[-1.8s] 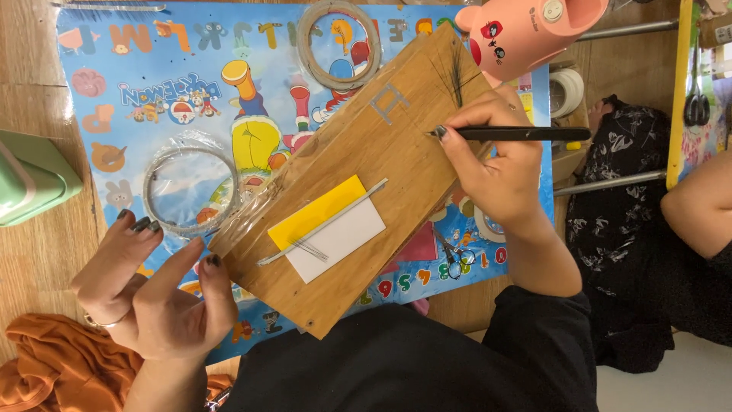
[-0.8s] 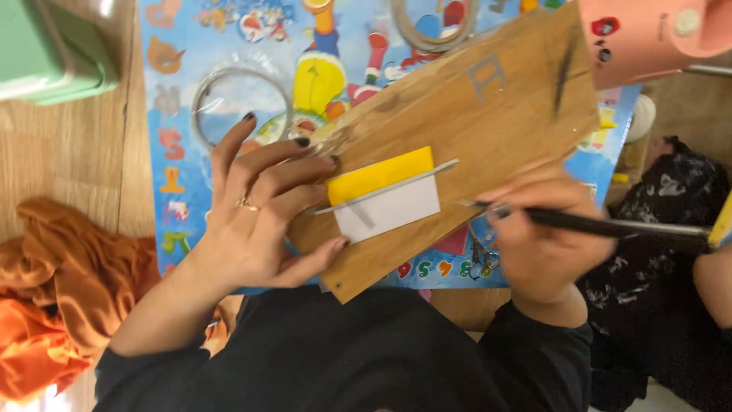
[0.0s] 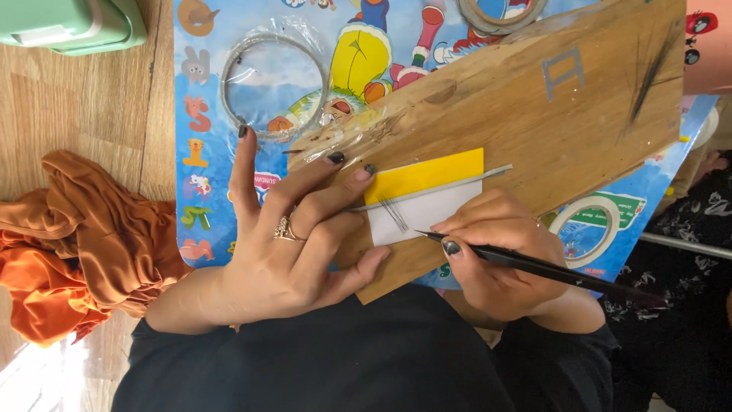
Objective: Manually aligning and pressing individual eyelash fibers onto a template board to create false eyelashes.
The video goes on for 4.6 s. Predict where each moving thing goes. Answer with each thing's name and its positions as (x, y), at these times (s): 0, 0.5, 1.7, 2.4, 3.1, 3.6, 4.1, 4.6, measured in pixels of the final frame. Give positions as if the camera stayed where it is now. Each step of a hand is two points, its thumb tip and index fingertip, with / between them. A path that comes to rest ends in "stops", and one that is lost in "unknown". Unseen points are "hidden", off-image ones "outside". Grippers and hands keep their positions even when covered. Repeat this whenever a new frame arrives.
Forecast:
black tweezers: (538, 267) (532, 260) (520, 213) (530, 193) (589, 251) outside (719, 208) (713, 213)
left hand: (388, 237)/(353, 216) (382, 237)/(380, 203) (372, 265)/(387, 196) (368, 236)/(387, 179) (369, 247)/(358, 209) (332, 240)/(328, 203) (318, 228)/(318, 197) (320, 228)/(319, 200)
right hand: (449, 246)/(460, 233) (438, 242)/(452, 227) (456, 233)/(473, 221) (466, 230)/(478, 221) (518, 244)/(553, 242) (684, 178)/(723, 171) (652, 163)/(677, 161) (650, 163)/(673, 167)

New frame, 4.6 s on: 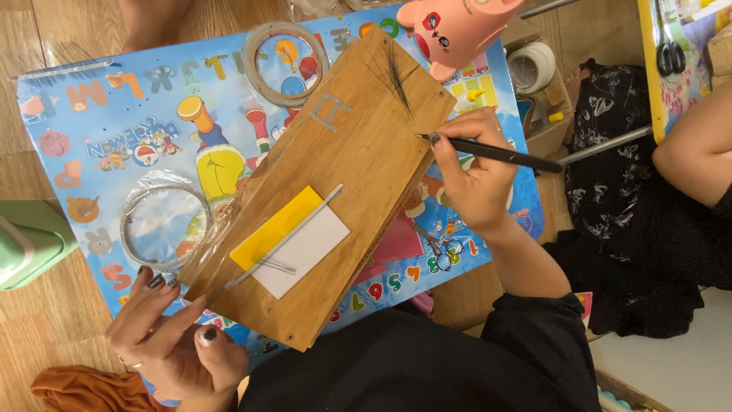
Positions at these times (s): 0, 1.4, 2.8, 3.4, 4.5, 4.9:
black tweezers: (492, 152) (471, 120) (470, 224) (480, 158) (442, 123) (442, 133)
left hand: (201, 326)/(203, 302) (212, 313)/(207, 306) (209, 315)/(203, 309) (210, 318)/(204, 310) (215, 314)/(206, 312) (216, 311)/(208, 312)
right hand: (435, 141)/(445, 137) (401, 127)/(409, 123) (424, 197)/(438, 190) (427, 149)/(438, 145) (383, 129)/(391, 113) (383, 134)/(391, 125)

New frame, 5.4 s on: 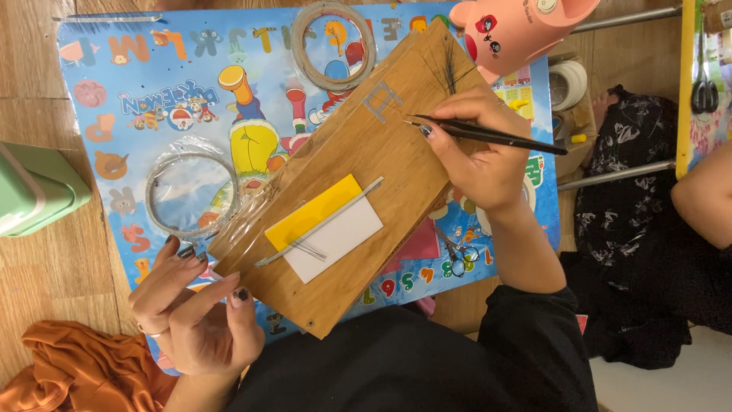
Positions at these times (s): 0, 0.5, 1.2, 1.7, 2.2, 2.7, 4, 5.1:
black tweezers: (488, 135) (488, 136) (490, 132) (489, 130) (488, 136) (492, 141) (517, 112) (526, 135)
left hand: (237, 284)/(230, 284) (239, 283)/(232, 283) (238, 283)/(230, 283) (239, 283)/(230, 283) (238, 282)/(231, 283) (238, 285)/(230, 283) (243, 285)/(234, 286) (317, 290)/(249, 254)
right hand: (428, 129)/(437, 117) (429, 129)/(438, 114) (431, 125)/(437, 121) (429, 125)/(434, 118) (426, 130)/(435, 120) (429, 130)/(437, 125) (451, 128)/(455, 129) (458, 146)/(463, 148)

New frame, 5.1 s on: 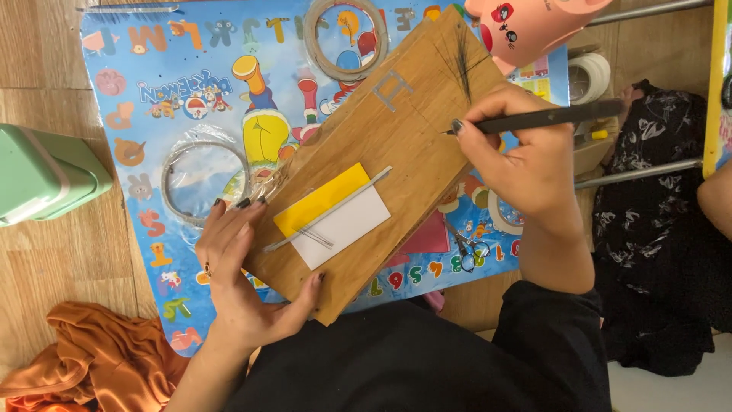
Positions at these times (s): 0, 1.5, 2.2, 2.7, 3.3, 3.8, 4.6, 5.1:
black tweezers: (534, 119) (438, 242) (438, 245) (437, 246) (439, 247) (440, 247) (432, 255) (428, 255)
left hand: (319, 269)/(253, 226) (324, 255)/(306, 227) (328, 250)/(312, 219) (328, 249)/(313, 217) (327, 246)/(310, 220) (326, 254)/(302, 234) (326, 245)/(311, 225) (327, 247)/(313, 220)
right hand: (465, 131)/(469, 132) (378, 251)/(384, 238) (375, 251)/(376, 238) (376, 253)/(375, 237) (374, 252)/(376, 244) (379, 254)/(380, 240) (369, 251)/(372, 234) (366, 253)/(370, 234)

